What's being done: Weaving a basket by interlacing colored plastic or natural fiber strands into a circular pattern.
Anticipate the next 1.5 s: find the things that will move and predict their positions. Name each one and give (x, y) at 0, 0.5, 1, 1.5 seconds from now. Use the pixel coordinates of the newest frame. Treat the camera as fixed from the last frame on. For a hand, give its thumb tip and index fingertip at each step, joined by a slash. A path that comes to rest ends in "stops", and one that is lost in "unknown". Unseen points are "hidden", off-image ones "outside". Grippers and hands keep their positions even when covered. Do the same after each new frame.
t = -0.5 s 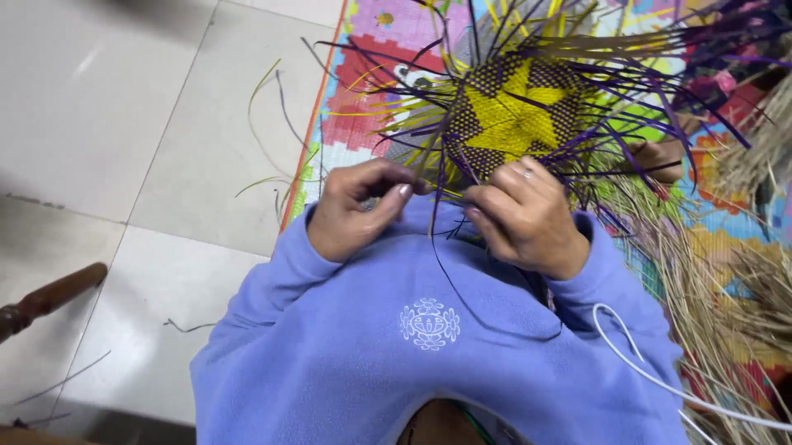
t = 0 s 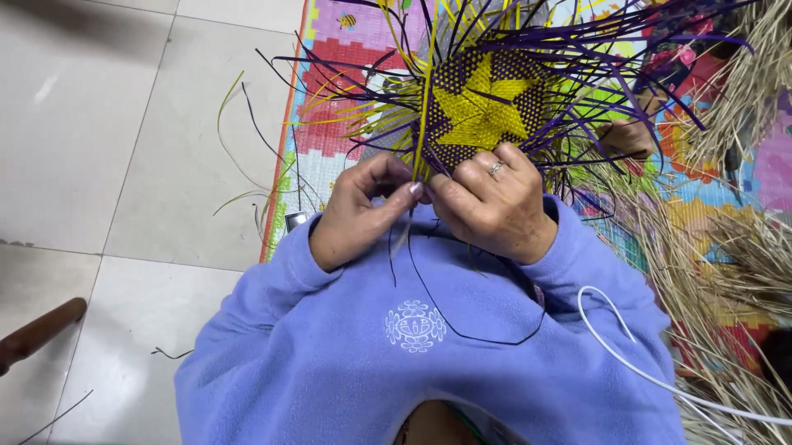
left hand: (419, 187)/(418, 183) (390, 192)/(393, 188) (406, 204)/(405, 201) (401, 196)/(406, 195)
right hand: (430, 182)/(438, 180) (520, 165)/(525, 168) (443, 188)/(441, 180) (460, 192)/(457, 191)

